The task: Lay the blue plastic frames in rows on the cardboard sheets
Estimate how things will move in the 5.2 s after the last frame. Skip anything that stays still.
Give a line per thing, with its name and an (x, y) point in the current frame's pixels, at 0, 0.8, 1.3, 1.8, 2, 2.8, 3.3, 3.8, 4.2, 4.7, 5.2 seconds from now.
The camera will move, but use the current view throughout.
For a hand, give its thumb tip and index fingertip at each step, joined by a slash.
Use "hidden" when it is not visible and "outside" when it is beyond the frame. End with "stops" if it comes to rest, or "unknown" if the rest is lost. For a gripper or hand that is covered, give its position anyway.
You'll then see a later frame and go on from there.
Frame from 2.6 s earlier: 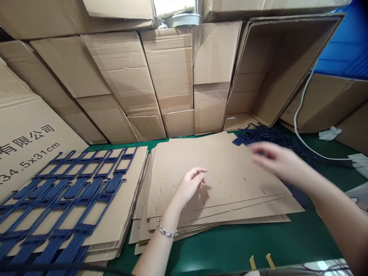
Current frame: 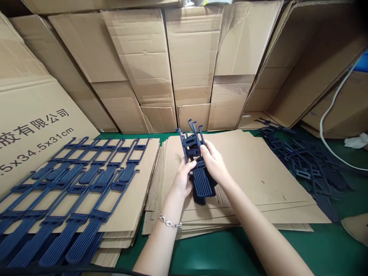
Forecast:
blue plastic frame: hidden (220, 157) (218, 169) (187, 164) (176, 153) (175, 149) stops
blue plastic frame: hidden hidden hidden hidden hidden (200, 157) (207, 158) (191, 150) stops
left hand: (197, 162)/(196, 154) (192, 158)/(186, 151) (167, 157)/(170, 154) (141, 158)/(142, 150) (140, 159)/(138, 151) (190, 161)/(187, 154) (158, 155)/(163, 148) (161, 154)/(166, 148) (153, 156)/(159, 146) (155, 156)/(161, 147) (167, 153)/(169, 150)
right hand: (202, 146)/(198, 142) (221, 149)/(224, 140) (211, 155)/(224, 139) (175, 172)/(178, 160) (164, 157)/(167, 149) (202, 154)/(200, 160) (206, 165)/(208, 161) (191, 156)/(193, 155) (176, 150)/(180, 139) (168, 158)/(171, 150) (185, 139)/(182, 140)

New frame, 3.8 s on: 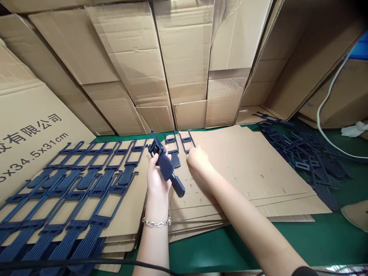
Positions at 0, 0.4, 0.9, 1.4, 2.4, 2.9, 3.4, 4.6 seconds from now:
blue plastic frame: hidden hidden hidden hidden (210, 137) (208, 153) (205, 151) (201, 146)
blue plastic frame: hidden hidden hidden hidden (188, 167) (175, 167) (177, 163) (180, 190)
left hand: (158, 154)/(164, 148) (150, 157)/(157, 146) (152, 157)/(158, 148) (165, 153)/(167, 150) (188, 161)/(185, 149) (174, 160)/(171, 150) (170, 159)/(170, 153) (184, 201)/(178, 180)
right hand: (190, 154)/(192, 153) (174, 150)/(178, 138) (167, 158)/(169, 149) (182, 138)/(180, 139) (217, 142)/(210, 135) (214, 158)/(213, 160) (205, 154)/(206, 148) (176, 211)/(162, 217)

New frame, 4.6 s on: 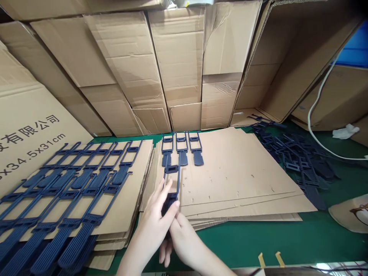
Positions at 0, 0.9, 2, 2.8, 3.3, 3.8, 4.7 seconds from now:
blue plastic frame: (171, 190) (169, 187) (166, 185) stops
left hand: (175, 201)/(170, 181) (173, 188)/(163, 178) (188, 182)/(187, 171) (189, 178)/(190, 168) (195, 170)/(196, 160) (239, 164)/(239, 148) (206, 153)/(205, 145)
right hand: (167, 210)/(153, 217) (162, 218)/(173, 191) unknown

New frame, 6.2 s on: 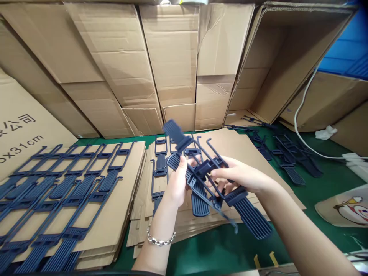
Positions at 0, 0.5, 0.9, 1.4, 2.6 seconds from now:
blue plastic frame: (232, 192) (230, 171) (226, 169) (231, 181) (180, 191)
blue plastic frame: (193, 157) (157, 146) (108, 164) (85, 182) (79, 186)
blue plastic frame: (194, 182) (178, 176) (147, 158) (127, 159) (121, 162)
blue plastic frame: (194, 181) (180, 172) (142, 164) (127, 170) (123, 171)
left hand: (185, 156)/(200, 157) (170, 152)/(178, 153) (134, 155)/(136, 150) (113, 164)/(112, 156) (112, 168)/(108, 157)
right hand: (210, 173)/(208, 169) (228, 142)/(219, 151) (232, 149)/(222, 148) (224, 178)/(232, 164) (174, 191)/(180, 176)

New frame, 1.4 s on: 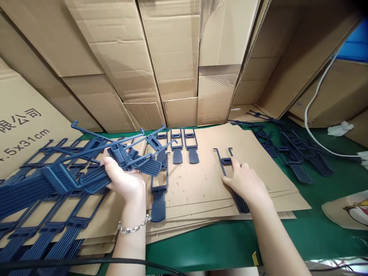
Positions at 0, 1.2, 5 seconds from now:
blue plastic frame: (231, 178) (177, 188) (178, 186)
blue plastic frame: (81, 175) (76, 178) (119, 176)
blue plastic frame: (124, 153) (117, 156) (149, 143)
blue plastic frame: (124, 164) (120, 166) (155, 160)
left hand: (108, 157)/(108, 150) (108, 162)/(105, 151) (158, 157)/(160, 146)
right hand: (224, 174)/(233, 160) (172, 186)/(179, 171) unknown

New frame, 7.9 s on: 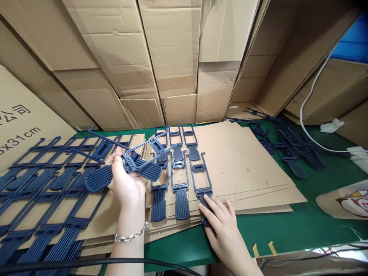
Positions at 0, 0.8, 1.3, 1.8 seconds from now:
blue plastic frame: (130, 159) (142, 156) (153, 164) (160, 183)
blue plastic frame: (130, 163) (142, 162) (161, 169) (185, 153)
left hand: (120, 157)/(119, 155) (131, 152)/(134, 147) (147, 160)/(152, 151) (162, 161)/(170, 162)
right hand: (215, 222)/(198, 205) (202, 218)/(198, 196) (197, 186)/(188, 180) (218, 141)/(217, 151)

